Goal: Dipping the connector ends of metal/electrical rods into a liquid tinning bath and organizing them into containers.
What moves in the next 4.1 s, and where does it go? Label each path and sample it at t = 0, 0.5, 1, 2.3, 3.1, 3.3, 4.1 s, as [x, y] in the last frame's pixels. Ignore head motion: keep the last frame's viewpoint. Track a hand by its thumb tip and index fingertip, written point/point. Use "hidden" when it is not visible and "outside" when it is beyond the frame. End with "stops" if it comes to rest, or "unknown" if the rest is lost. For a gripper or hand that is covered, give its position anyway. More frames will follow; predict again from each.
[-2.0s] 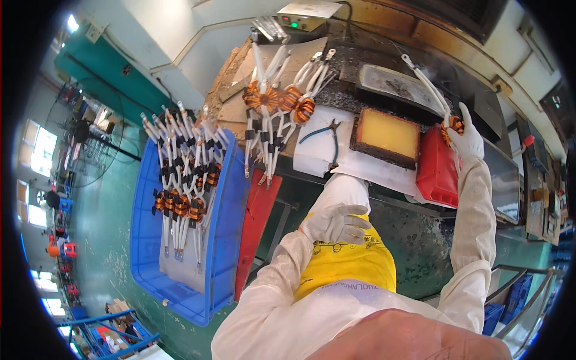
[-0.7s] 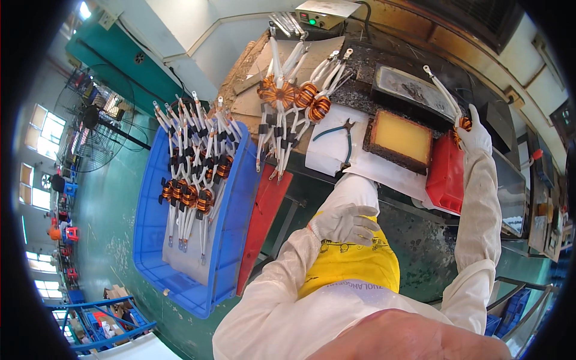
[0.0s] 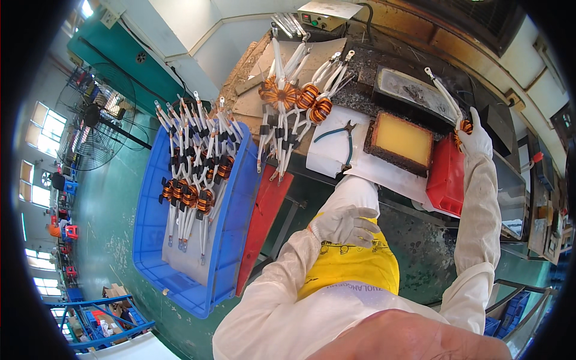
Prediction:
copper toroidal coil with white leads: [464, 130] [463, 129] [465, 132] [472, 164] [475, 164] [475, 167] [472, 168]
right hand: [461, 130]/[473, 107] [461, 127]/[473, 109] [462, 132]/[476, 111] [467, 165]/[489, 146] [486, 168]/[474, 156] [485, 169]/[475, 155] [483, 170]/[471, 159]

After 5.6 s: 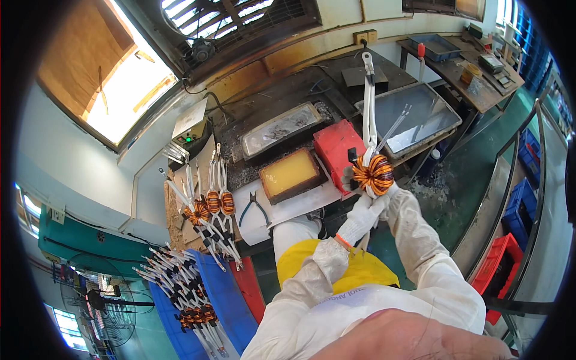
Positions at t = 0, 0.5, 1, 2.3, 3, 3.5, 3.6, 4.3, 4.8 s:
copper toroidal coil with white leads: [373, 173] [383, 187] [393, 189] [399, 178] [397, 172] [366, 168] [364, 176] [340, 148] [340, 145]
left hand: [384, 199]/[384, 200] [390, 211]/[374, 206] [402, 209]/[397, 216] [401, 209]/[385, 189] [401, 206]/[387, 188] [375, 200]/[374, 198] [369, 203]/[371, 200] [298, 166]/[292, 156] [317, 197]/[320, 192]
right hand: [372, 163]/[356, 161] [388, 194]/[384, 186] [403, 188]/[393, 191] [404, 176]/[392, 169] [403, 173]/[393, 164] [386, 166]/[371, 147] [376, 172]/[359, 161] [350, 152]/[341, 138] [338, 156]/[334, 132]

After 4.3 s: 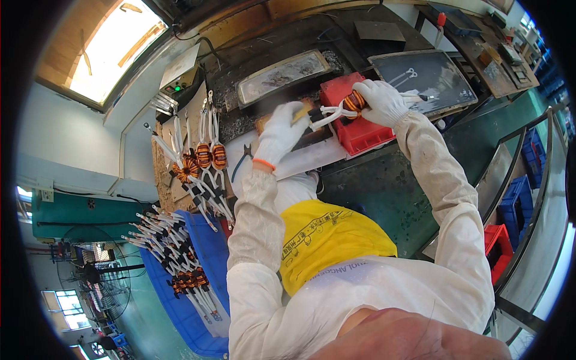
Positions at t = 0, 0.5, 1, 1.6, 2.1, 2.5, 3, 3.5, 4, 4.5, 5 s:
copper toroidal coil with white leads: [354, 103] [355, 100] [350, 99] [350, 96] [348, 95] [352, 94] [351, 94] [350, 93] [349, 94] [353, 93] [349, 81]
left hand: [305, 118]/[298, 106] [323, 154]/[326, 149] [280, 135]/[279, 128] [334, 103]/[330, 97] [331, 104]/[327, 102] [334, 103]/[330, 99] [334, 103]/[330, 99] [333, 104]/[329, 99] [332, 104]/[328, 99] [333, 99]/[330, 93] [334, 81]/[333, 75]
right hand: [365, 109]/[356, 93] [352, 112]/[350, 85] [346, 108]/[351, 87] [343, 105]/[349, 84] [344, 104]/[347, 83] [346, 103]/[349, 82] [345, 102]/[348, 81] [344, 102]/[347, 82] [344, 103]/[346, 82] [351, 106]/[351, 80] [345, 91]/[351, 68]

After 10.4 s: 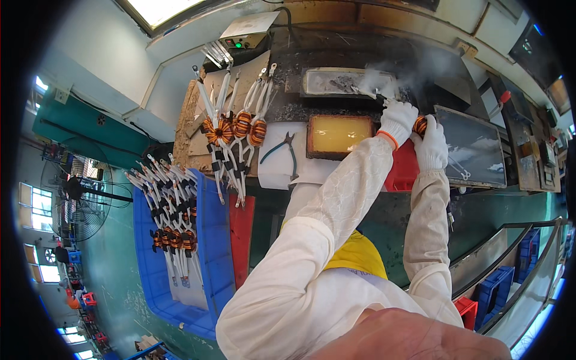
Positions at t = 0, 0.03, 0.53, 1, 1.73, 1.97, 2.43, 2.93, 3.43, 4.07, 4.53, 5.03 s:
copper toroidal coil with white leads: [420, 125] [420, 125] [424, 133] [436, 151] [427, 164] stops
left hand: [408, 119]/[408, 113] [409, 120]/[409, 114] [413, 127]/[415, 121] [424, 150]/[432, 131] [402, 193]/[403, 182] [401, 194]/[401, 185] stops
right hand: [414, 134]/[427, 117] [415, 135]/[428, 118] [417, 143]/[433, 127] [424, 152]/[445, 144] [416, 171]/[442, 166] stops

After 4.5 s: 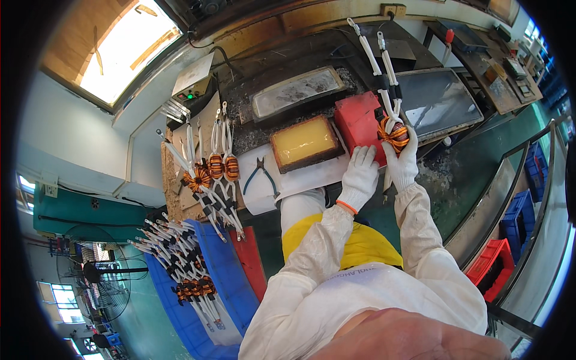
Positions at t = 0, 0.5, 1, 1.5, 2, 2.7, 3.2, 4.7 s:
left hand: [377, 173]/[374, 166] [378, 173]/[374, 166] [377, 172]/[374, 166] [377, 173]/[374, 166] [377, 173]/[374, 166] [409, 129]/[424, 112] [396, 125]/[401, 101] [401, 139]/[381, 111]

